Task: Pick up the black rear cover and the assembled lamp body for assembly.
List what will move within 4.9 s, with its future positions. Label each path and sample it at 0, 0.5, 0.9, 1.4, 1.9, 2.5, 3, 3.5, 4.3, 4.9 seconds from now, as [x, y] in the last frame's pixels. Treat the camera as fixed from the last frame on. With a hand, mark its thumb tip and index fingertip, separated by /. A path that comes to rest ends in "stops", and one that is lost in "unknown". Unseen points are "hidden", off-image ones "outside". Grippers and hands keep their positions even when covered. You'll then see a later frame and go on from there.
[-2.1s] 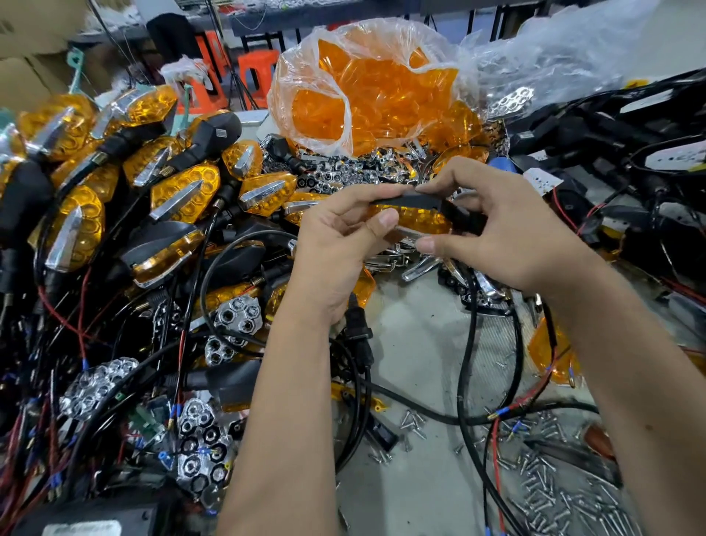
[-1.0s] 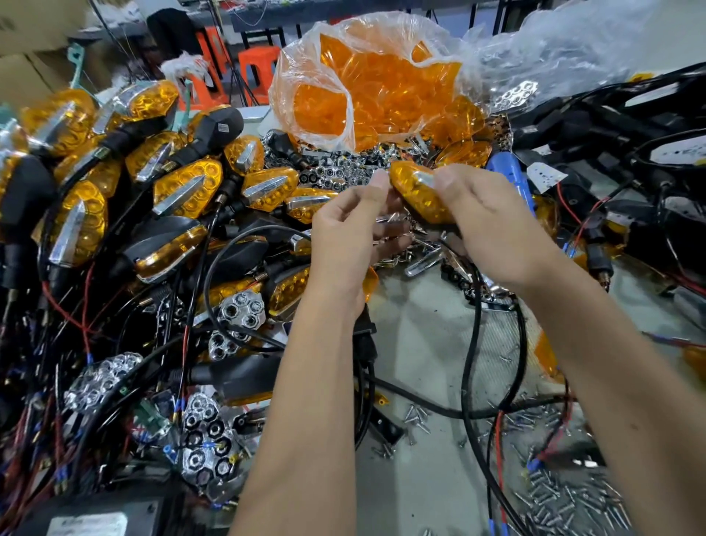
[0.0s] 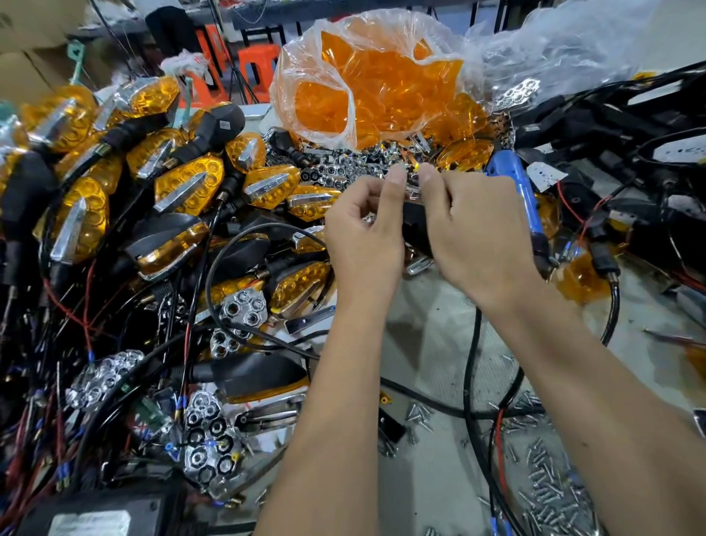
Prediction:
amber and black turn signal light: [417, 224] [444, 209] [460, 200] [459, 214] [466, 209] [466, 210] [455, 207] [414, 207] [420, 204] [390, 259]
left hand: [390, 172]/[398, 212] [424, 195]/[429, 181] [451, 196]/[453, 185] [441, 203]/[445, 186] [451, 203]/[455, 186] [447, 216]/[447, 184] [442, 212]/[439, 188] [370, 194]/[373, 185] [367, 175]/[389, 174] [289, 174]/[348, 223]
right hand: [424, 162]/[434, 222] [467, 132]/[460, 208] [511, 133]/[491, 207] [460, 166]/[446, 199] [504, 154]/[492, 210] [519, 135]/[499, 203] [484, 133]/[486, 200] [407, 236]/[420, 196] [431, 172]/[418, 227] [378, 218]/[386, 294]

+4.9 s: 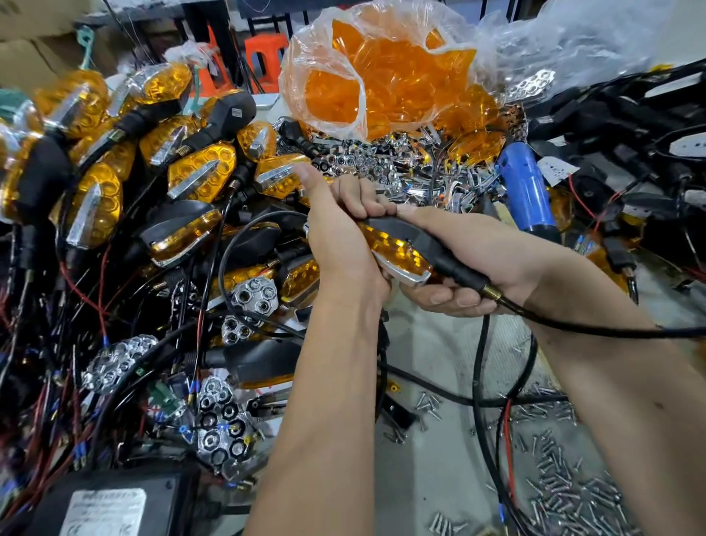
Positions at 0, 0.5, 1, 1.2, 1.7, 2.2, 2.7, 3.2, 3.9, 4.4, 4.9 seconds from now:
amber and black turn signal light: [403, 249] [389, 255] [381, 223] [400, 224] [419, 179] [343, 209] [348, 217] [350, 210] [408, 195] [411, 195] [429, 201]
left hand: [302, 162]/[361, 212] [292, 159]/[342, 215] [331, 166]/[357, 208] [345, 149]/[390, 196] [428, 150]/[450, 177] [325, 142]/[351, 176] [322, 149]/[346, 191] [305, 157]/[368, 188] [377, 158]/[407, 172] [379, 178]/[392, 178] [419, 188]/[418, 183]
right hand: [391, 208]/[398, 284] [390, 215]/[395, 249] [399, 167]/[405, 227] [427, 167]/[434, 227] [453, 130]/[446, 155] [417, 416]/[404, 386] [426, 371]/[425, 395] [411, 205]/[422, 203] [388, 204]/[392, 180] [392, 202]/[405, 183] [436, 164]/[416, 198]

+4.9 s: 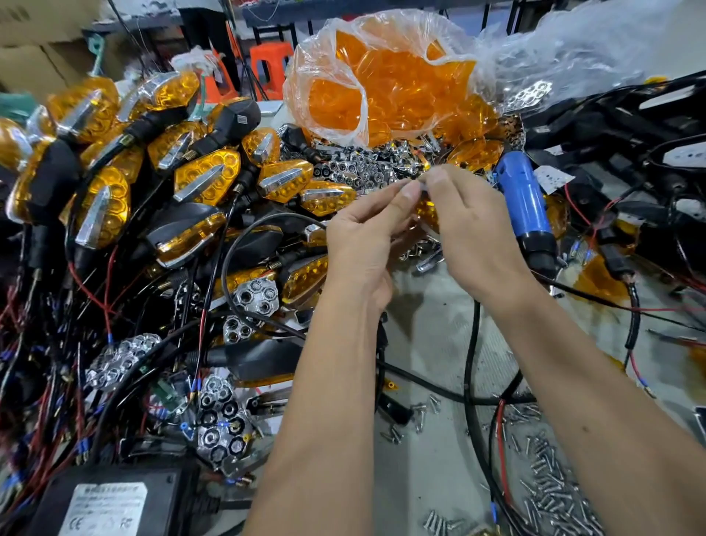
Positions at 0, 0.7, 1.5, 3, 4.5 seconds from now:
amber and black turn signal light: [427, 207] [444, 215] [405, 199] [380, 209] [389, 245]
left hand: [418, 194]/[416, 189] [426, 223]/[436, 203] [377, 182]/[390, 199] [395, 183]/[391, 190] [318, 177]/[389, 214]
right hand: [434, 171]/[415, 204] [485, 162]/[485, 217] [378, 228]/[405, 182] [395, 221]/[377, 209] [402, 201]/[384, 231]

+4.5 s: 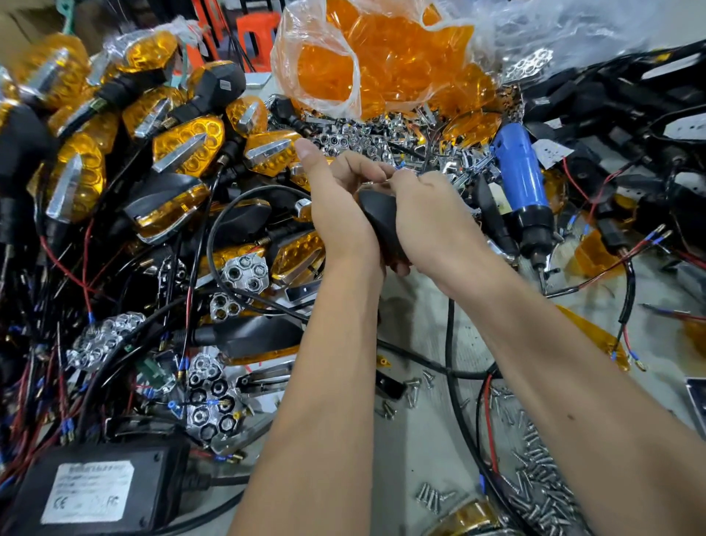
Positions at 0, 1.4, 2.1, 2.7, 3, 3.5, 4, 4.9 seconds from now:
amber and black turn signal light: [382, 219] [349, 203] [368, 212] [386, 214] [391, 216] [399, 218] [380, 204] [396, 221]
small silver screw: hidden hidden [397, 177] [399, 191] hidden hidden hidden hidden
left hand: [307, 146]/[382, 186] [371, 162]/[362, 176] [352, 138]/[383, 186] [364, 127]/[398, 196] [371, 128]/[409, 201] [379, 131]/[419, 198] [366, 128]/[409, 175] [414, 204]/[414, 194]
right hand: [396, 172]/[377, 204] [408, 362]/[406, 357] [410, 177]/[408, 171] [403, 191]/[406, 190] [400, 195]/[406, 197] [411, 195]/[428, 196] [397, 181]/[405, 189] [493, 188]/[539, 197]

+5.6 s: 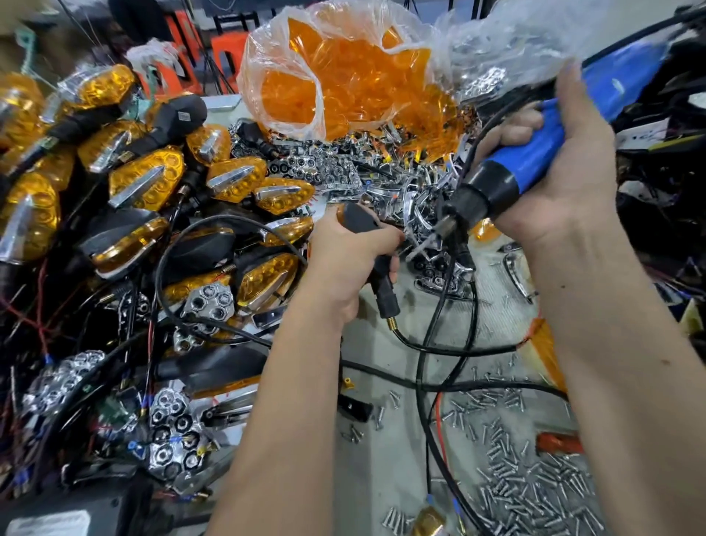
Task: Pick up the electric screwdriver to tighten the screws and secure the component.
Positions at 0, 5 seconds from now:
left hand: [398, 245]/[379, 232] [333, 195]/[351, 211]

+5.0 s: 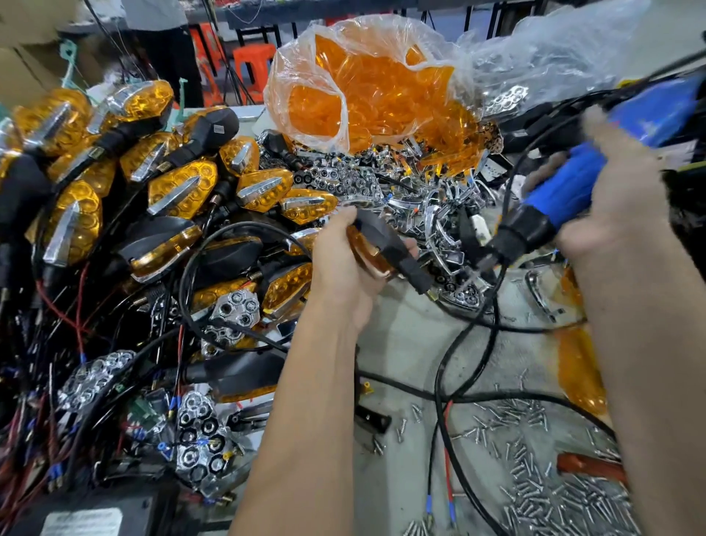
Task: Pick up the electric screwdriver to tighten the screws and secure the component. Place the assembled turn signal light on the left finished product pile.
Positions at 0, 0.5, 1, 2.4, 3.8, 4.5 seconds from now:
amber and black turn signal light: [379, 245] [393, 247] [394, 227] outside hidden hidden
blue electric screwdriver: hidden [514, 220] [499, 202] stops
left hand: [358, 208]/[376, 223] [377, 209]/[392, 219] [344, 197]/[399, 206] outside [234, 162]/[240, 161] [538, 224]/[549, 227]

